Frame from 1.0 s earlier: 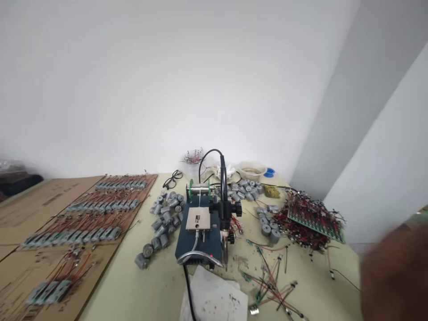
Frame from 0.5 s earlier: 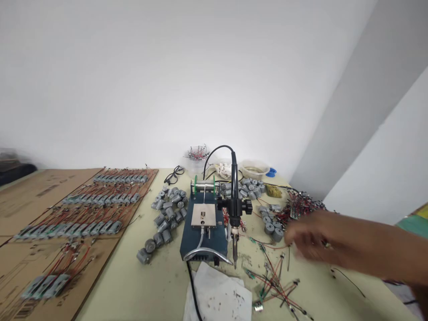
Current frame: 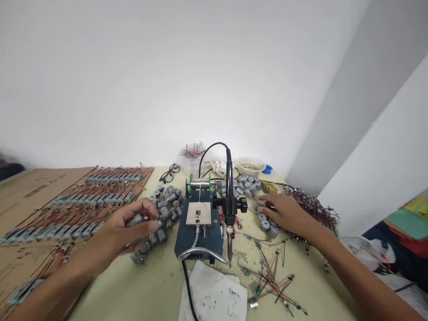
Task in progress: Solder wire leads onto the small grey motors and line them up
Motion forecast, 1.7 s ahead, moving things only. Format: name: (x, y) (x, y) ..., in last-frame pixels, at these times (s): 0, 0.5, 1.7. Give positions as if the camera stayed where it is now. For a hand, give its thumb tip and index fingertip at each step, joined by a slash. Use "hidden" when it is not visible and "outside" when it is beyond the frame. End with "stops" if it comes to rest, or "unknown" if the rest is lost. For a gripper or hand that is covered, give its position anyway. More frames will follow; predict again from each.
small bunch of grey motors: (268, 223) (265, 220) (258, 217)
left hand: (158, 211)/(153, 213) (166, 209)/(167, 196) (165, 205)/(163, 197)
right hand: (258, 211)/(258, 204) (267, 240)/(252, 207) (249, 222)/(255, 218)

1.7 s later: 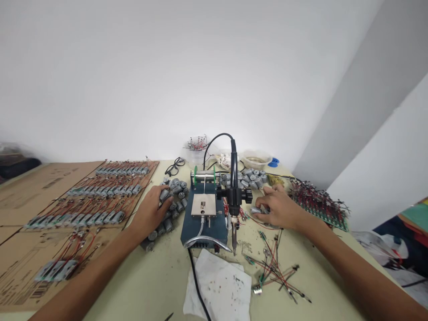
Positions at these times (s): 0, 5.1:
heap of grey motors: (167, 210) (133, 240)
left hand: (171, 197)/(169, 189) (128, 231)/(128, 230)
right hand: (253, 214)/(260, 210) (306, 228)/(298, 235)

